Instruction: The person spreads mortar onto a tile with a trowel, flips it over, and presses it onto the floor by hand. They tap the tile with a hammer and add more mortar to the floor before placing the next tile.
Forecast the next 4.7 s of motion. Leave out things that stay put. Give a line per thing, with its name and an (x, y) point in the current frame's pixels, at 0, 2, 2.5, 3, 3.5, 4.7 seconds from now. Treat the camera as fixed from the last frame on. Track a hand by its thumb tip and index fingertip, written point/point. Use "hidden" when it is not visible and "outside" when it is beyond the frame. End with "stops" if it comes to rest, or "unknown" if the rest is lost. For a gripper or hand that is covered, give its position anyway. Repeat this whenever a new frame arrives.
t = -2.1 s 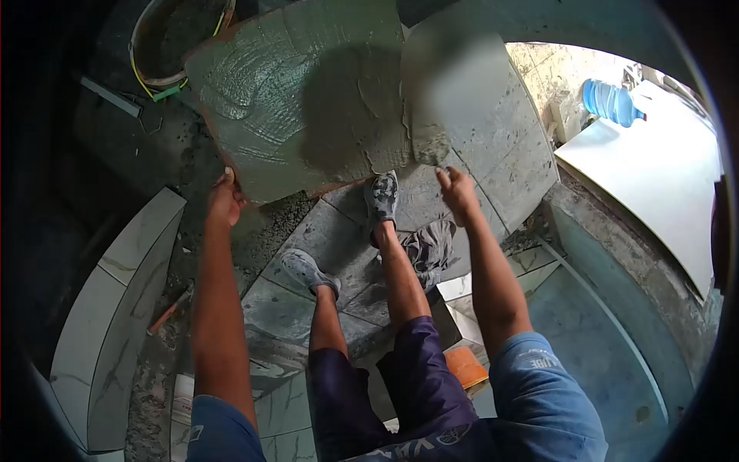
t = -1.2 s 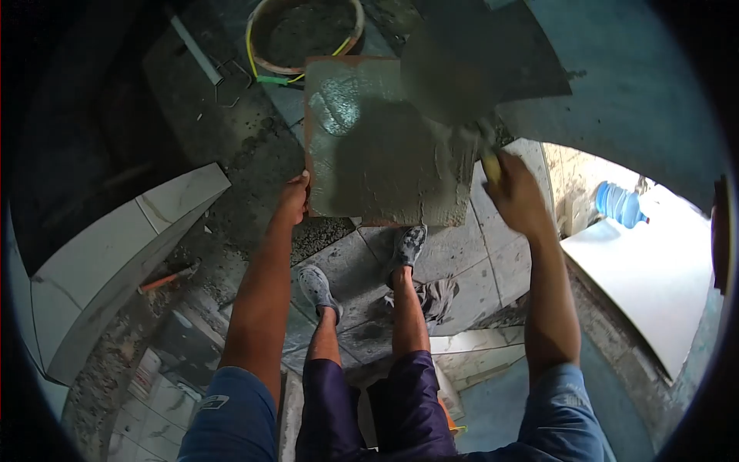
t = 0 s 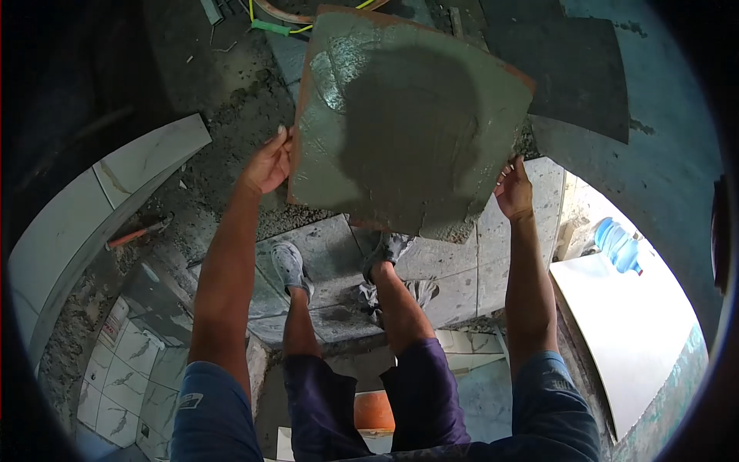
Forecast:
notched dark gray tile: (404, 125) hidden (251, 270) (260, 189) (256, 204) (151, 301)

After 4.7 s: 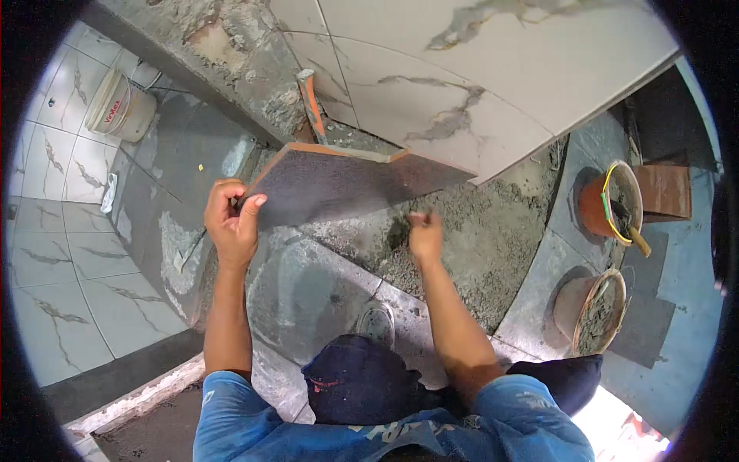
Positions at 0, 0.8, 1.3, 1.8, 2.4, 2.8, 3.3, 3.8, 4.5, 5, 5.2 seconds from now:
notched dark gray tile: (341, 188) (321, 179) (351, 169) (350, 178) (353, 193) (363, 202) (495, 251) (479, 255) (477, 257) (473, 251) (474, 251)
left hand: (264, 196)/(245, 196) (255, 192)/(237, 197) (269, 195)/(250, 200) (251, 195)/(242, 196) (259, 207)/(247, 206) (236, 221)/(225, 224) (407, 207)/(397, 207) (427, 203)/(420, 205) (437, 200)/(427, 202) (430, 197)/(419, 199) (431, 198)/(419, 201)
right hand: (415, 214)/(429, 202) (332, 193)/(376, 138) (282, 238)/(290, 131) (462, 268)/(476, 251) (429, 194)/(430, 188) (435, 200)/(436, 197) (564, 281)/(563, 280) (542, 259)/(540, 261) (538, 263)/(536, 266) (534, 255)/(534, 261) (532, 257)/(532, 262)

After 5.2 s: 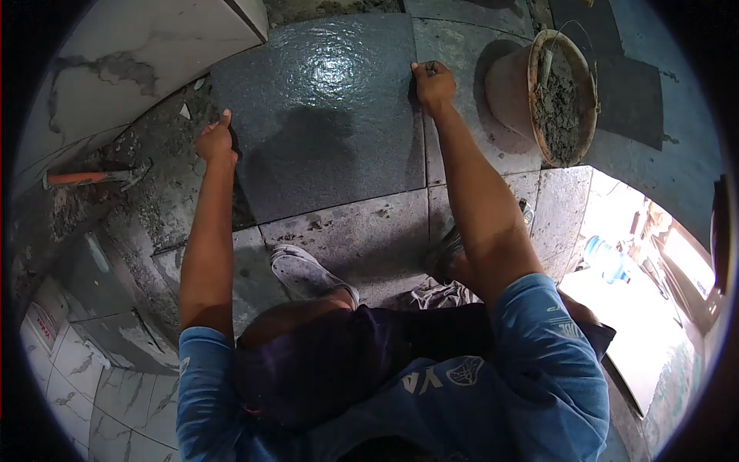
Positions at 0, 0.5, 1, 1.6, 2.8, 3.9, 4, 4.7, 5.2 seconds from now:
notched dark gray tile: (323, 114) (325, 115) (328, 117) (317, 114) (329, 98) (325, 110) (316, 114) (329, 110) (323, 121)
left hand: (227, 109)/(224, 121) (231, 110)/(224, 125) (247, 119)/(226, 131) (249, 119)/(223, 120) (335, 173)/(339, 110) (333, 175)/(326, 124) (321, 187)/(310, 141) (310, 195)/(296, 152) (289, 206)/(277, 175)
right hand: (412, 65)/(418, 71) (412, 66)/(418, 72) (417, 85)/(432, 75) (368, 117)/(380, 101) (339, 32)/(360, 46) (402, 128)/(416, 115) (405, 99)/(428, 74) (340, 121)/(369, 89) (382, 129)/(399, 106)

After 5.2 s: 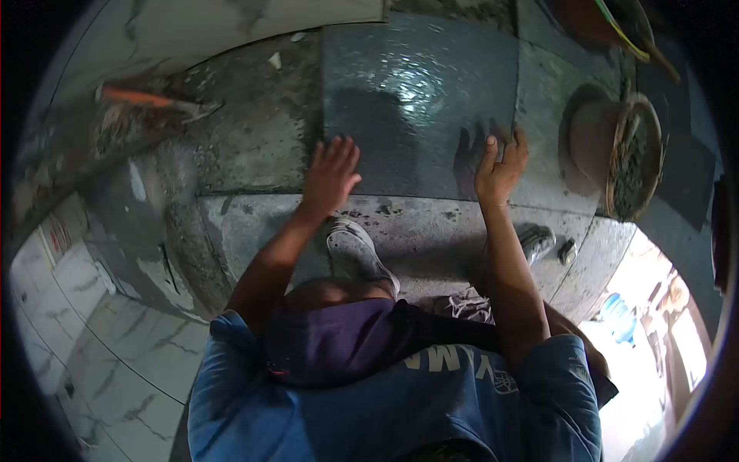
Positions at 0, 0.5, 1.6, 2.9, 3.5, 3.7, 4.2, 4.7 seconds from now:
claw hammer with orange handle: (159, 102) (159, 102) (203, 117) (625, 79) (489, 19) (475, 28) (450, 35) (485, 55)
left hand: (364, 184)/(362, 150) (387, 233)/(357, 195) (382, 235)/(367, 205) (468, 159)/(430, 96) (452, 167)/(423, 100) (451, 169)/(423, 103) (451, 188)/(443, 126) (448, 204)/(448, 136)
right hand: (483, 139)/(503, 123) (209, 108)/(213, 72) (163, 168)/(159, 129) (672, 115)/(672, 93) (518, 11)/outside (512, 10)/outside (487, 12)/outside (506, 43)/(508, 16)

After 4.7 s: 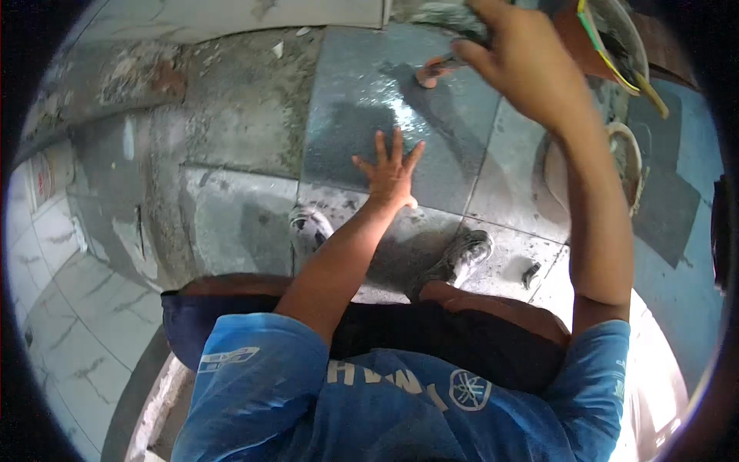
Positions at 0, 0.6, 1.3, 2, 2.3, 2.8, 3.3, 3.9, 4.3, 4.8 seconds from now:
claw hammer with orange handle: (454, 58) (430, 51) (376, 74) (536, 40) (504, 68) (501, 101) (538, 180) (507, 155) (366, 131) (298, 134)
right hand: (466, 42)/(473, 22) (454, 42)/(465, 18) (381, 70)/(402, 48) (553, 35)/(559, 26) (519, 61)/(524, 47) (523, 101)/(534, 81) (556, 194)/(568, 180) (543, 176)/(559, 154) (420, 141)/(426, 109) (332, 150)/(336, 122)

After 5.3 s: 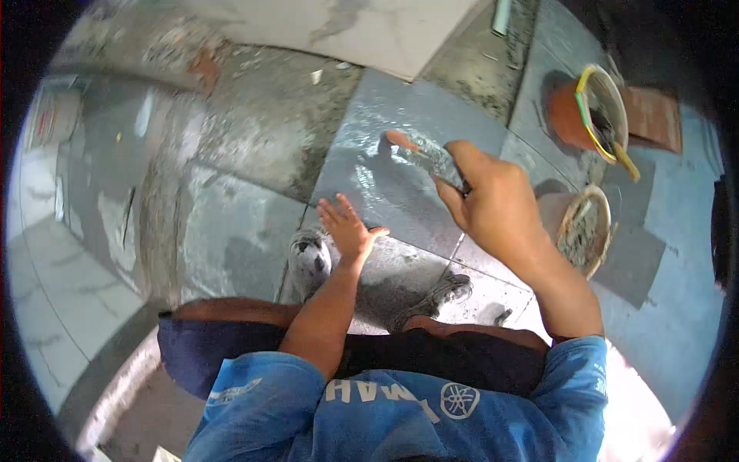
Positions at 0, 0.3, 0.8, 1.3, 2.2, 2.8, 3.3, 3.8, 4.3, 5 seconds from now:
claw hammer with orange handle: (423, 154) (551, 136) (570, 150) (548, 159) (556, 224) (551, 249) (549, 224) (536, 197) (537, 166) (558, 208)
left hand: (386, 230)/(337, 194) (382, 230)/(336, 193) (378, 230)/(334, 192) (377, 229)/(333, 191) (430, 249)/(436, 244) (412, 177)/(419, 137) (405, 176)/(412, 141) unknown
right hand: (446, 182)/(458, 160) (564, 152)/(578, 145) (586, 150)/(584, 138) (564, 155)/(566, 150) (562, 237)/(561, 223) (551, 273)/(565, 244) (554, 235)/(552, 217) (538, 209)/(539, 195) (547, 166)/(545, 153) (568, 228)/(576, 219)

